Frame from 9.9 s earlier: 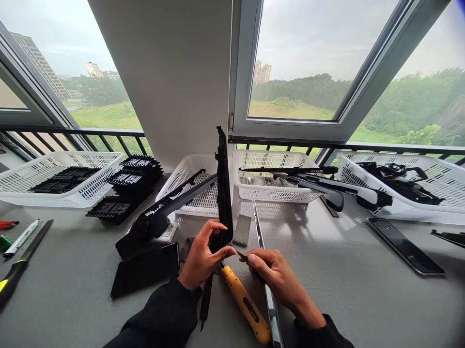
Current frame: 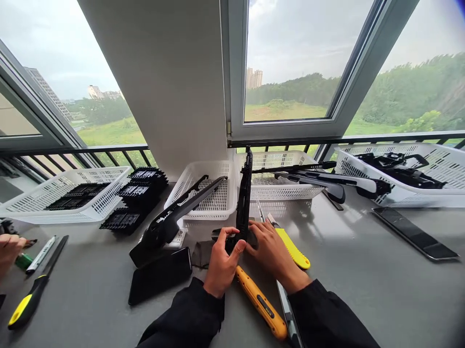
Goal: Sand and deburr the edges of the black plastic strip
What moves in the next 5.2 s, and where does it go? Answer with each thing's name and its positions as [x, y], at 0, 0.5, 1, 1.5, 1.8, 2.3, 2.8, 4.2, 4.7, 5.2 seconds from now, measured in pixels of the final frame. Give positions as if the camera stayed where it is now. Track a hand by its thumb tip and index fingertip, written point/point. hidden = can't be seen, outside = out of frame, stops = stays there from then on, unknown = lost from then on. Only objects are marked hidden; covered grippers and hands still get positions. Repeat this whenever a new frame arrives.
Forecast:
gray rectangular sanding block: [251, 235] [276, 216] [248, 240] [248, 240] [239, 250] [255, 231] [256, 238] [253, 240] [253, 245] [261, 234]
left hand: [244, 239]/[240, 234] [250, 245]/[240, 234] [252, 250]/[245, 239] [250, 248]/[242, 236] [246, 249]/[239, 235] [251, 245]/[244, 238] [245, 244]/[241, 233] [253, 248]/[250, 243] [260, 257]/[256, 238] [254, 250]/[248, 233]
right hand: [246, 242]/[244, 232] [290, 211]/[285, 207] [254, 230]/[253, 233] [257, 229]/[256, 233] [247, 241]/[247, 244] [259, 226]/[260, 232] [261, 230]/[254, 232] [260, 230]/[253, 232] [258, 237]/[251, 239] [264, 229]/[258, 233]

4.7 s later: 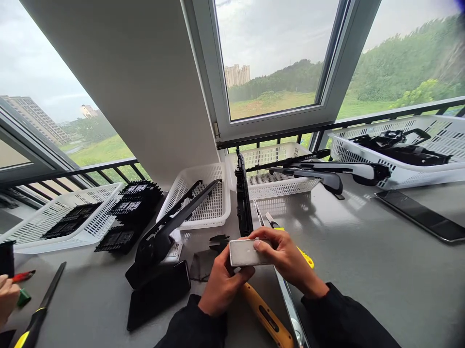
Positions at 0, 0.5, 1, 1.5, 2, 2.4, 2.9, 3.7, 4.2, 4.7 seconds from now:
gray rectangular sanding block: [249, 252] [256, 240] [258, 246] [258, 243] [258, 247] [257, 242] [261, 242] [260, 234] [258, 234] [253, 233]
left hand: [257, 265]/[253, 244] [250, 258]/[244, 239] [245, 257]/[242, 239] [233, 248]/[237, 243] [235, 248]/[237, 244] [233, 248]/[237, 244] [237, 250]/[239, 246] [238, 251]/[240, 248] stops
right hand: [254, 242]/[247, 245] [259, 234]/[255, 238] [263, 234]/[259, 237] [262, 234]/[259, 238] [262, 235]/[260, 239] [260, 235]/[258, 238] [263, 232]/[261, 235] [265, 225]/[263, 226] [263, 228]/[259, 228] [260, 228]/[256, 228]

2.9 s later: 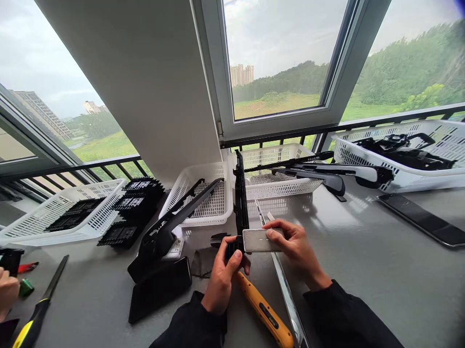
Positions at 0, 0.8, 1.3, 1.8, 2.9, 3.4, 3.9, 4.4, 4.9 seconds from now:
gray rectangular sanding block: [262, 241] [262, 232] [260, 233] [255, 232] [250, 246] [243, 263] [250, 251] [253, 249] [257, 244]
left hand: [239, 247]/[240, 244] [240, 249]/[241, 246] [241, 252]/[242, 249] [242, 250]/[241, 248] [248, 257]/[248, 246] [246, 256]/[245, 240] [244, 255]/[247, 239] [246, 249]/[247, 244] [246, 254]/[244, 245]
right hand: [265, 231]/[262, 234] [267, 224]/[264, 226] [265, 227]/[261, 227] [262, 227]/[258, 227] [261, 257]/[244, 248] [243, 264]/[238, 259] [247, 257]/[245, 253] [252, 257]/[248, 251] [258, 254]/[243, 234]

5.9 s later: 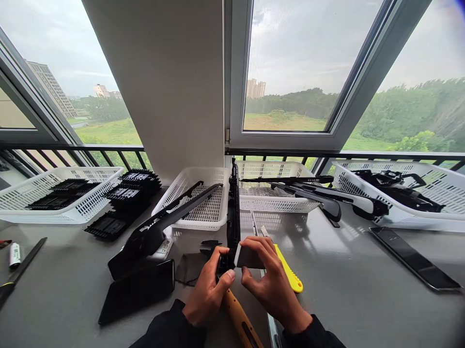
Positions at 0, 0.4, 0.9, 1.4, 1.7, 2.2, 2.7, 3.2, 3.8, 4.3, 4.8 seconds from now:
long black plastic strip: [233, 215] [231, 215] [235, 217] [231, 217] [231, 216] [231, 217] [231, 218] [231, 218] [231, 218] [231, 221] [223, 222]
gray rectangular sanding block: [250, 256] [249, 259] [250, 262] [249, 259] [246, 265] [246, 264] [245, 266] [245, 268] [248, 255] [249, 254] [253, 256]
left hand: [232, 269]/[233, 257] [230, 267]/[231, 261] [230, 268]/[229, 271] [227, 263]/[229, 265] [225, 263]/[228, 262] [223, 262]/[227, 260] [223, 264]/[226, 263] [222, 263]/[223, 262] [225, 261]/[227, 260] [222, 247]/[228, 239] [230, 253]/[236, 241]
right hand: [250, 267]/[239, 248] [248, 270]/[237, 250] [247, 271]/[234, 250] [244, 271]/[232, 247] [244, 278]/[229, 254] [244, 278]/[228, 253] [241, 279]/[228, 255] [239, 282]/[226, 258] [241, 265]/[235, 243] [242, 258]/[238, 241] [245, 258]/[243, 242]

